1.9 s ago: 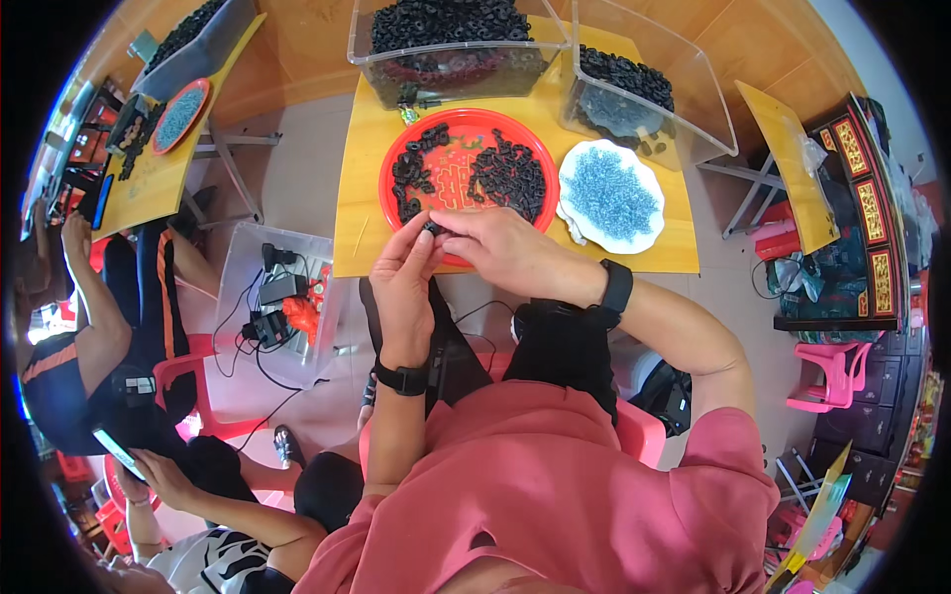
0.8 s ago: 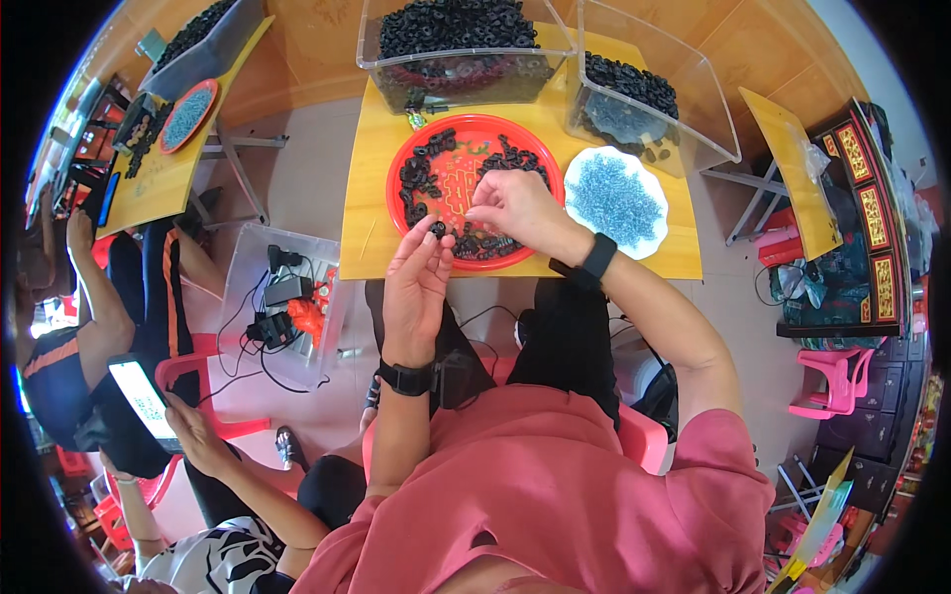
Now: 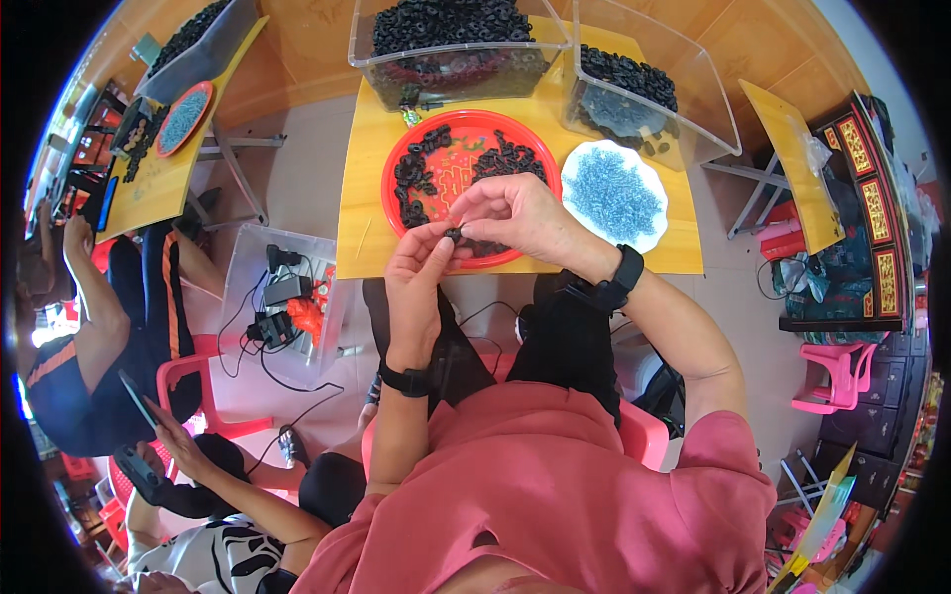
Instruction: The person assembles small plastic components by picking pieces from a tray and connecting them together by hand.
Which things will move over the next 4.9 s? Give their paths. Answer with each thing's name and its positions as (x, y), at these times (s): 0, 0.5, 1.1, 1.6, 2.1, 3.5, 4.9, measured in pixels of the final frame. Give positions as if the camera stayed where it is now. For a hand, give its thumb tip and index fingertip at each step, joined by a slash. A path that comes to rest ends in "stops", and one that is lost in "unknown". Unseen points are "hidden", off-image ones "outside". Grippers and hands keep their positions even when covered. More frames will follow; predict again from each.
small black plastic clip: (452, 235) (459, 238) (466, 243) hidden hidden (455, 238) (469, 248)
left hand: (443, 239)/(445, 224) (453, 242)/(457, 230) (463, 246)/(464, 239) (429, 242)/(429, 234) (430, 237)/(440, 231) (456, 243)/(461, 225) (463, 251)/(463, 242)
right hand: (468, 229)/(457, 217) (472, 233)/(467, 216) (480, 236)/(486, 224) (441, 246)/(439, 235) (435, 245)/(437, 226) (479, 222)/(474, 220) (479, 245)/(476, 250)

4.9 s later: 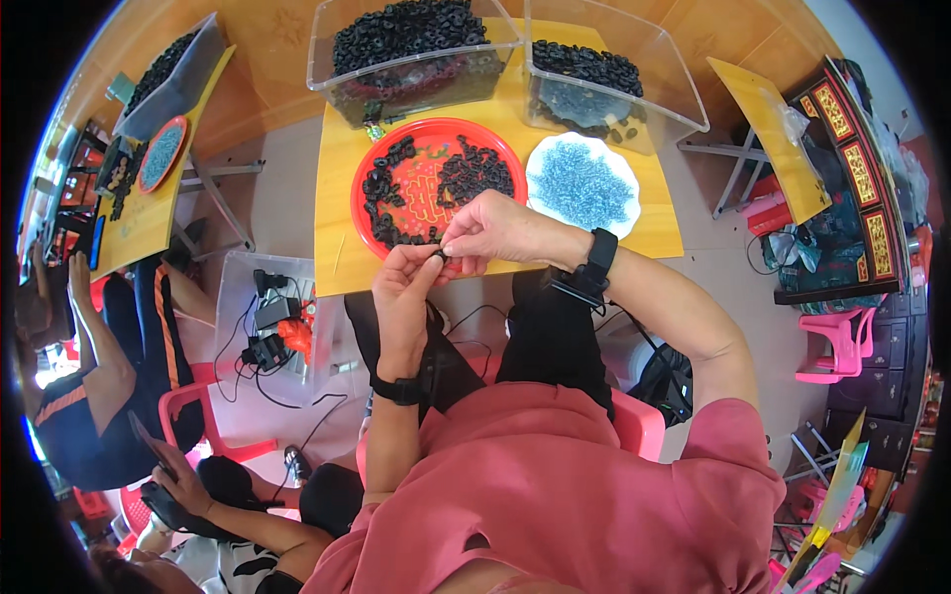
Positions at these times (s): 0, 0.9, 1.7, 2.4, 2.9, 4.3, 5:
small black plastic clip: (440, 254) (439, 248) (441, 245) (429, 246) (421, 239) (441, 249) (447, 249)
left hand: (435, 258)/(434, 249) (437, 255)/(438, 248) (435, 251)/(440, 244) (420, 250)/(427, 241) (416, 244)/(425, 236) (439, 255)/(427, 236) (444, 256)/(445, 248)
right hand: (448, 250)/(447, 256) (452, 245)/(450, 238) (443, 261)/(440, 234) (433, 263)/(427, 233) (423, 258)/(428, 233) (459, 247)/(466, 251) (465, 245)/(469, 247)

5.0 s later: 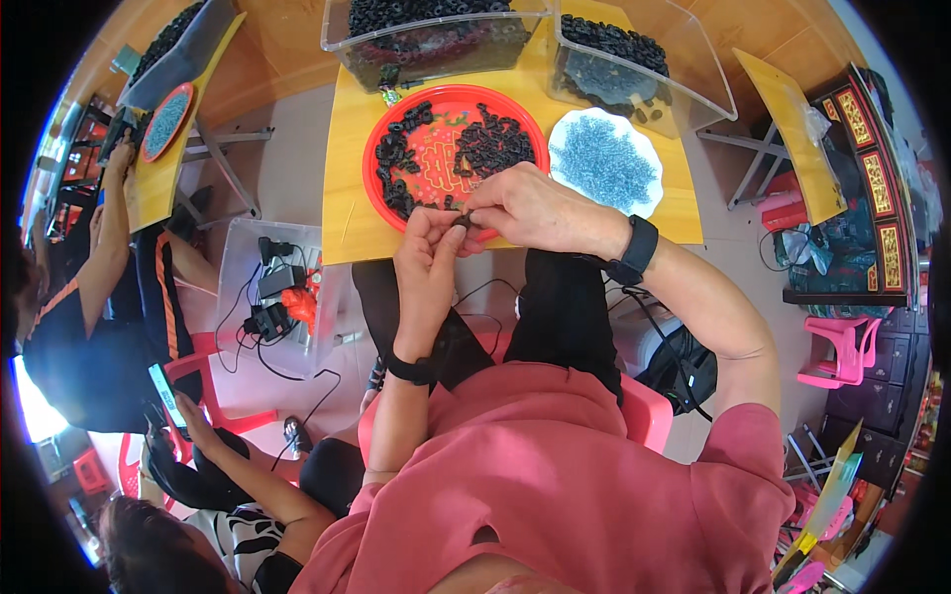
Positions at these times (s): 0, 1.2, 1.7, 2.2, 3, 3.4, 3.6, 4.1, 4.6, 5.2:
small black plastic clip: (462, 220) (461, 220) (463, 223) (469, 228) (469, 229) (464, 224) (459, 222) (446, 218) (433, 214) hidden
left hand: (459, 227)/(459, 218) (455, 226)/(453, 218) (460, 230)/(459, 219) (464, 233)/(466, 226) (468, 238)/(465, 229) (460, 228)/(461, 222) (448, 226)/(449, 221) (425, 219)/(427, 212) (423, 218)/(423, 212) (424, 218)/(421, 201)
right hand: (482, 216)/(485, 218) (484, 221)/(487, 224) (486, 221)/(490, 226) (491, 221)/(487, 225) (484, 247)/(488, 231) (471, 240)/(474, 219) (461, 241)/(459, 214) (441, 235)/(437, 200) (442, 233)/(434, 193) (430, 200)/(436, 238)

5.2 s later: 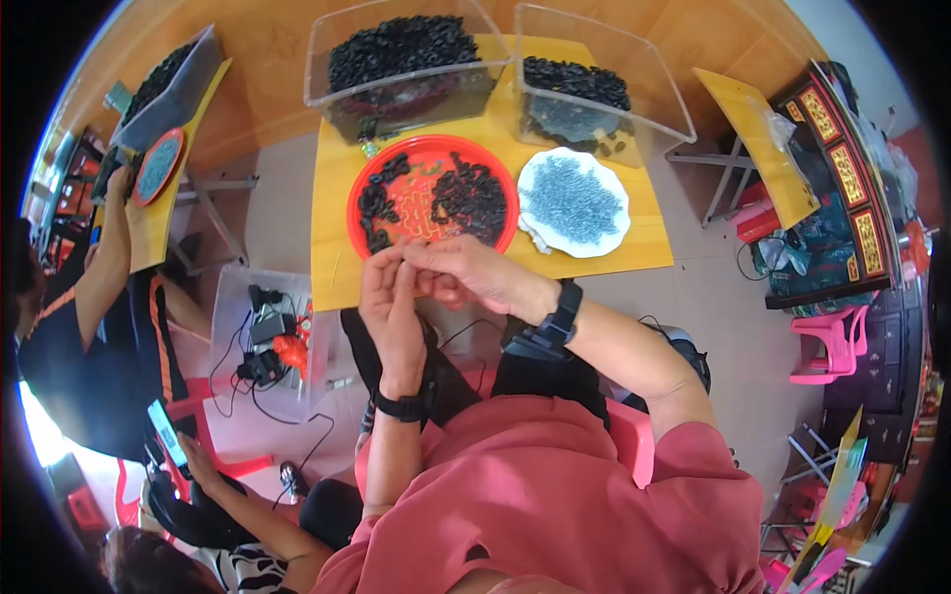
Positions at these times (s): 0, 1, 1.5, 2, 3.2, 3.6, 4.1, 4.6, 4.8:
left hand: (406, 264)/(403, 248) (411, 275)/(425, 259) (373, 261)/(396, 245) (378, 259)/(391, 250) (373, 262)/(369, 250) (375, 261)/(372, 250) (371, 262)/(369, 250) (379, 260)/(373, 246) (411, 261)/(408, 243)
right hand: (411, 248)/(419, 283) (417, 261)/(439, 287) (430, 241)/(446, 278) (533, 117)/(516, 141) (455, 209)/(424, 197) (411, 209)/(378, 193) (434, 194)/(431, 189) (422, 217)/(421, 207) (428, 258)/(421, 245)

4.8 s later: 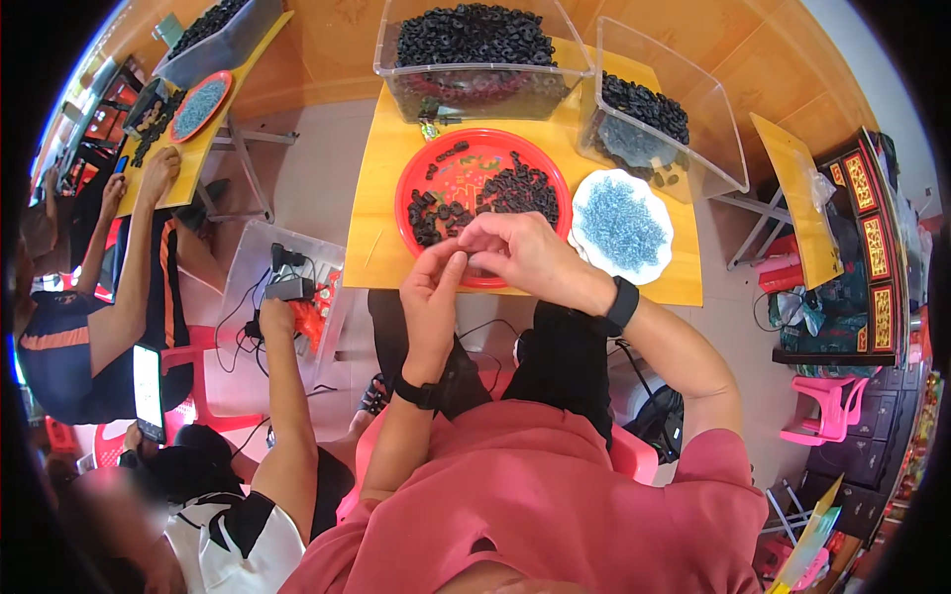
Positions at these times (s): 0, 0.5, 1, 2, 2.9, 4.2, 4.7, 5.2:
small black plastic clip: hidden (458, 251) (459, 255) (478, 257) (473, 271) (468, 268) (463, 253) (467, 252)
left hand: (458, 255)/(458, 236) (444, 253)/(449, 243) (447, 253)/(454, 243) (467, 258)/(470, 255) (463, 258)/(472, 261) (456, 254)/(468, 258) (450, 253)/(459, 244) (455, 256)/(458, 245)
right hand: (477, 256)/(473, 241) (513, 233)/(520, 229) (503, 229)/(506, 225) (493, 240)/(487, 239) (483, 261)/(480, 255) (507, 238)/(493, 215) (488, 244)/(487, 241) (489, 245)/(486, 240)

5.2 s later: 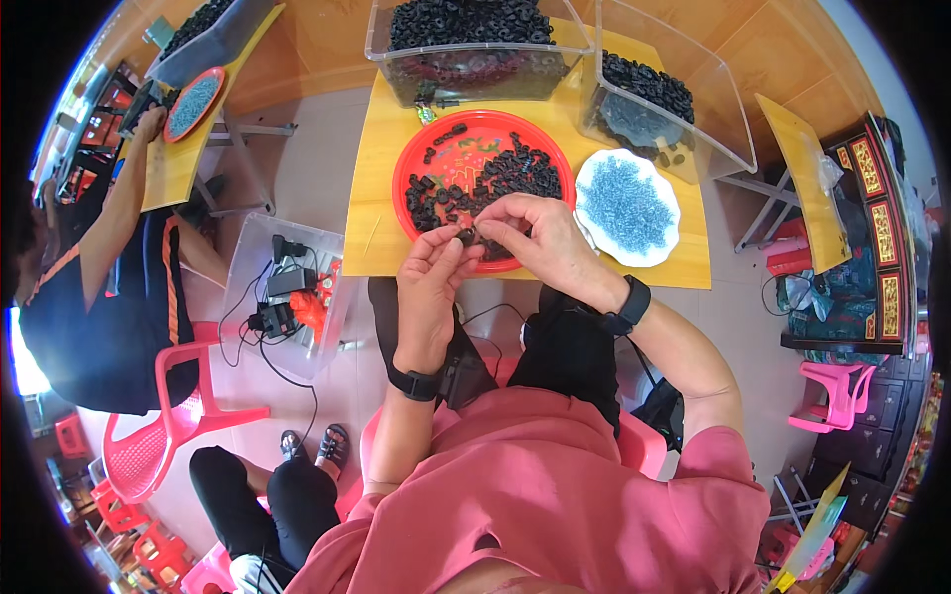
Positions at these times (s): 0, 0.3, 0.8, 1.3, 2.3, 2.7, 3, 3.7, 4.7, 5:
small black plastic clip: (465, 236) (463, 235) (456, 233) (459, 233) (475, 239) (488, 249) (493, 253) (486, 251) (485, 248) (472, 247)
left hand: (452, 241)/(455, 230) (450, 240)/(454, 229) (441, 241)/(446, 224) (443, 240)/(448, 224) (461, 244)/(464, 228) (475, 250)/(480, 238) (483, 255)/(486, 244) (477, 249)/(478, 242) (482, 254)/(483, 252) (463, 252)/(463, 249)
right hand: (486, 228)/(484, 223) (496, 212)/(487, 205) (539, 205)/(541, 202) (518, 213)/(525, 205) (493, 232)/(481, 217) (503, 242)/(506, 211) (508, 244)/(514, 214) (503, 243)/(504, 213) (502, 240)/(497, 221) (483, 255)/(472, 230)

